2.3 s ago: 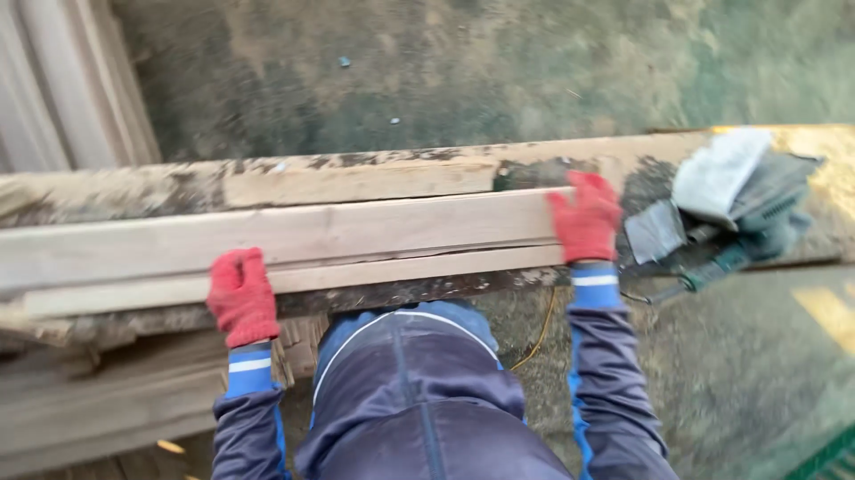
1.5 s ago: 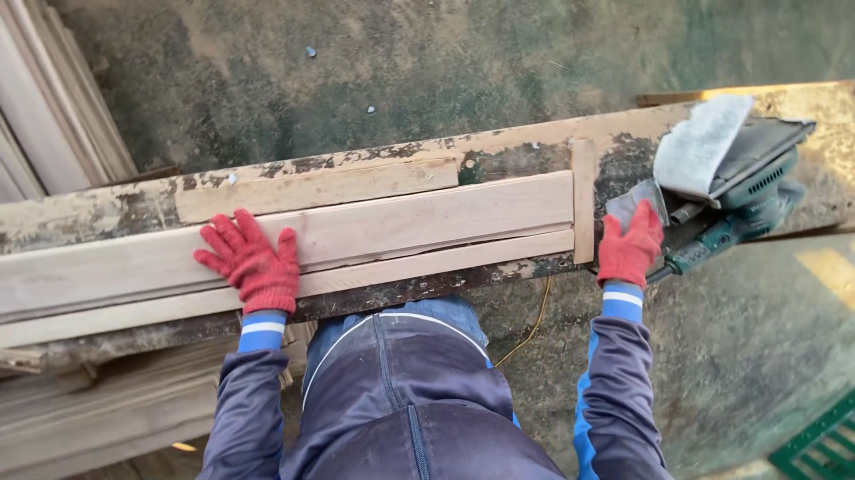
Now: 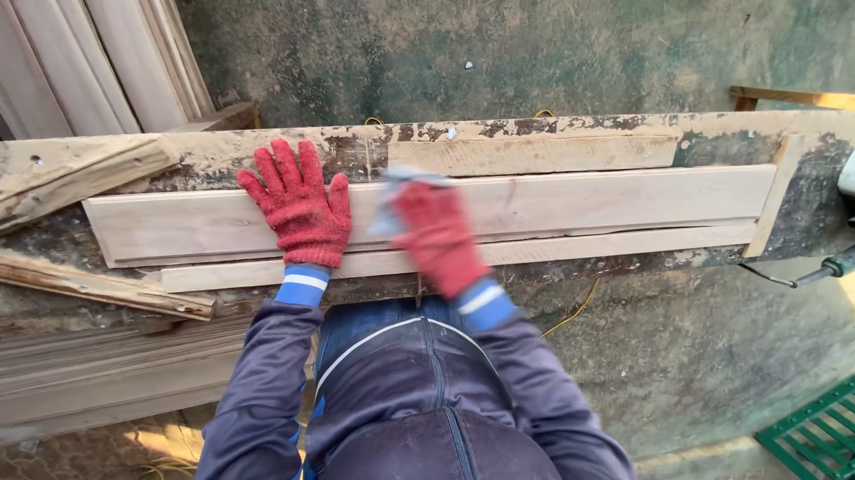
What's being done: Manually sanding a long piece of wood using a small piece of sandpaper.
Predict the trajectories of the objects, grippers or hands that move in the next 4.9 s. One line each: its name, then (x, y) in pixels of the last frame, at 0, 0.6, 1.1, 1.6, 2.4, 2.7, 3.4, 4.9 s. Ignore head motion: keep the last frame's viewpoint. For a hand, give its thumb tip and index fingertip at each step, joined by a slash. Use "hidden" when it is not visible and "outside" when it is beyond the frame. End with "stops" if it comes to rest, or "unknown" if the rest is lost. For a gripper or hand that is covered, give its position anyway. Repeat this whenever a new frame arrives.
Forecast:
small grey sandpaper piece: (409, 200) (581, 207) (646, 207) (724, 194) (602, 219) (753, 193) (691, 207) (760, 187)
left hand: (344, 177)/(305, 143) (345, 173)/(303, 140) (347, 175)/(305, 140) (340, 173)/(304, 140) (473, 169)/(443, 133) (476, 168)/(443, 130) (477, 169)/(446, 132) (476, 176)/(438, 142)
right hand: (397, 246)/(403, 194) (527, 230)/(557, 194) (598, 211)/(629, 186) (681, 202)/(707, 179) (562, 251)/(566, 202) (699, 215)/(729, 185) (645, 227)/(645, 204) (689, 203)/(714, 176)

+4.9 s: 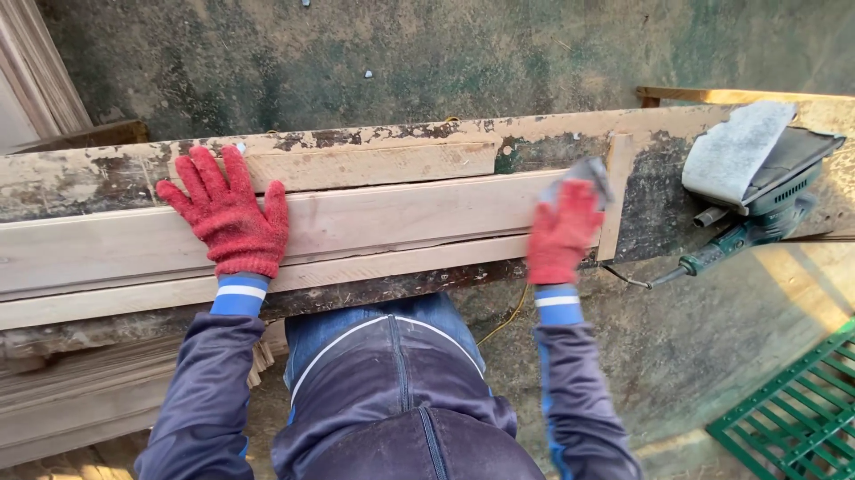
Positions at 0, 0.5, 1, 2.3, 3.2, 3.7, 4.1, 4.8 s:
small grey sandpaper piece: (577, 188) (570, 180) (534, 206) (596, 172) (426, 212) (10, 291) (79, 254) outside
left hand: (281, 184)/(229, 148) (283, 183)/(230, 145) (283, 180)/(229, 140) (278, 180)/(221, 140) (120, 206)/(39, 174) outside outside outside
right hand: (524, 206)/(548, 177) (515, 203)/(545, 175) (501, 229)/(512, 204) (544, 191)/(565, 166) (403, 240)/(404, 218) (20, 313)/(6, 289) (63, 276)/(81, 271) outside

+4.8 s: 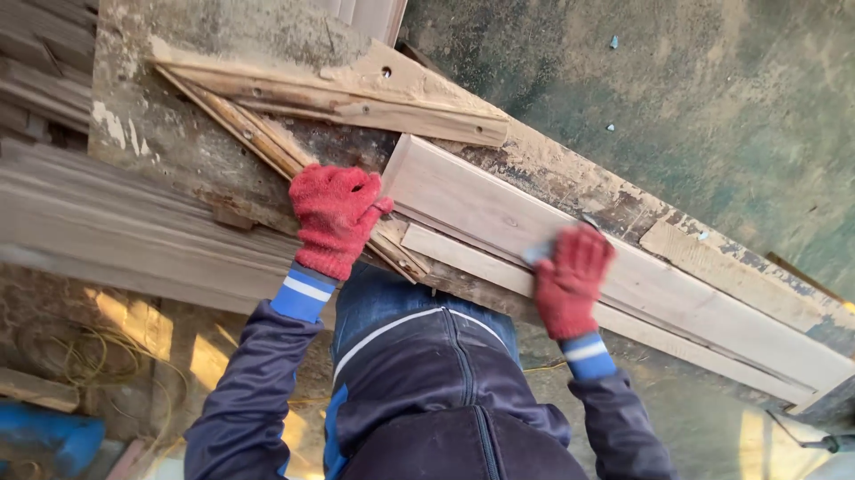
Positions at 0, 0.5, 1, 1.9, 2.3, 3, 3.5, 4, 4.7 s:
small grey sandpaper piece: (565, 247) (555, 246) (621, 254) (584, 243) (463, 190) (592, 235) (493, 193) (512, 223) (644, 272)
left hand: (389, 197)/(379, 183) (386, 198)/(380, 185) (397, 181)/(382, 184) (386, 168)/(361, 170) (431, 156)/(416, 191) (426, 163)/(407, 193) (419, 163)/(405, 185) (410, 165)/(380, 176) (377, 176)/(349, 165)
right hand: (528, 262)/(550, 227) (515, 251)/(540, 217) (584, 254)/(620, 228) (545, 247)/(584, 221) (432, 206)/(456, 166) (547, 229)/(591, 204) (462, 213)/(475, 171) (491, 236)/(513, 199) (605, 273)/(638, 246)

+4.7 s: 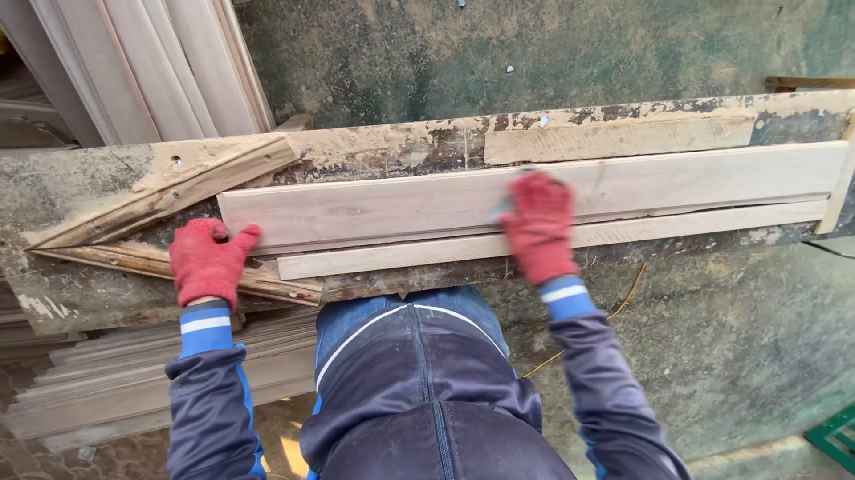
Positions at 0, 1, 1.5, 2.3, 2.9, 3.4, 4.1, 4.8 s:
small grey sandpaper piece: (526, 200) (323, 221) (307, 218) (637, 190) (570, 186) (325, 202) (469, 192) (595, 215)
left hand: (251, 230)/(225, 233) (210, 199)/(235, 229) (234, 210)/(236, 224) (423, 179)/(380, 144) (369, 236)/(346, 205) (323, 273)/(319, 249) (334, 274)/(322, 244) (448, 185)/(414, 154)
right hand: (492, 219)/(507, 180) (296, 249)/(299, 209) (287, 248)/(279, 206) (599, 204)/(632, 173) (534, 205)/(546, 167) (302, 232)/(298, 193) (438, 212)/(447, 174) (582, 229)/(592, 200)

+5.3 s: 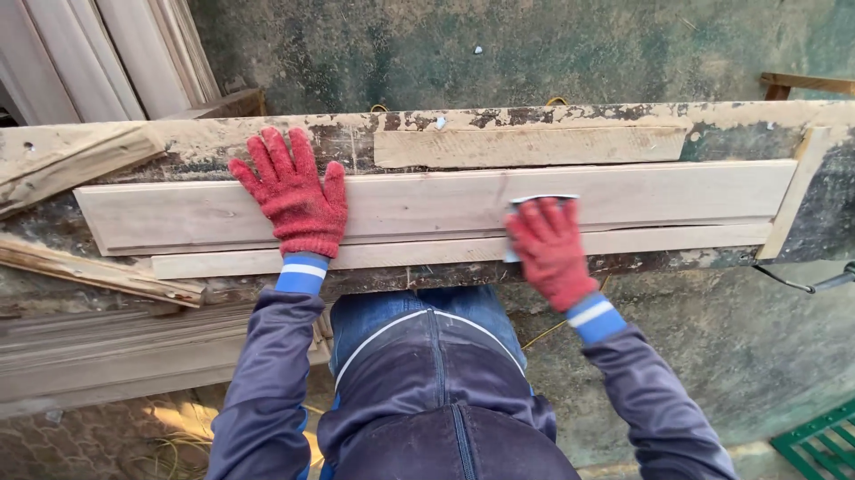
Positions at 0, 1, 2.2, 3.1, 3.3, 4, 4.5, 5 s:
small grey sandpaper piece: (538, 227) (551, 200) (420, 234) (632, 194) (488, 205) (633, 203) (636, 218) (620, 204)
left hand: (341, 165)/(297, 131) (328, 165)/(285, 129) (319, 158)/(281, 124) (335, 159)/(289, 124) (445, 166)/(418, 122) (477, 173)/(437, 132) (468, 175)/(438, 130) (469, 175)/(433, 134)
right hand: (507, 243)/(499, 219) (509, 216)/(526, 181) (403, 248)/(407, 217) (610, 191)/(647, 165) (473, 217)/(499, 170) (599, 214)/(635, 171) (610, 220)/(652, 182) (590, 205)/(628, 168)

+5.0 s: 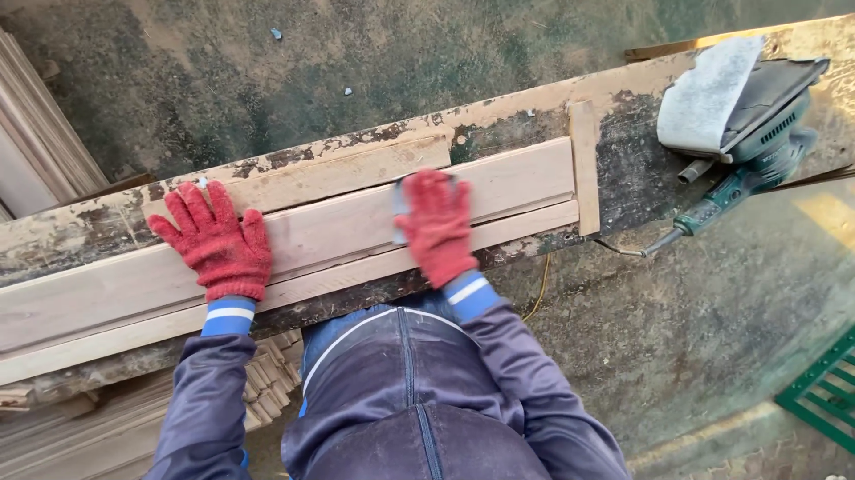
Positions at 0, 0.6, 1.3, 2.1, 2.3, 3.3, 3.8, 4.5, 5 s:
small grey sandpaper piece: (423, 208) (517, 211) (466, 229) (448, 221) (540, 191) (409, 227) (441, 194) (371, 216) (394, 226)
right hand: (399, 215)/(417, 174) (489, 214)/(510, 182) (455, 230)/(455, 202) (432, 243)/(424, 216) (503, 196)/(508, 179) (400, 246)/(390, 222) (430, 220)/(412, 200) (364, 239)/(343, 216) (388, 247)/(373, 227)

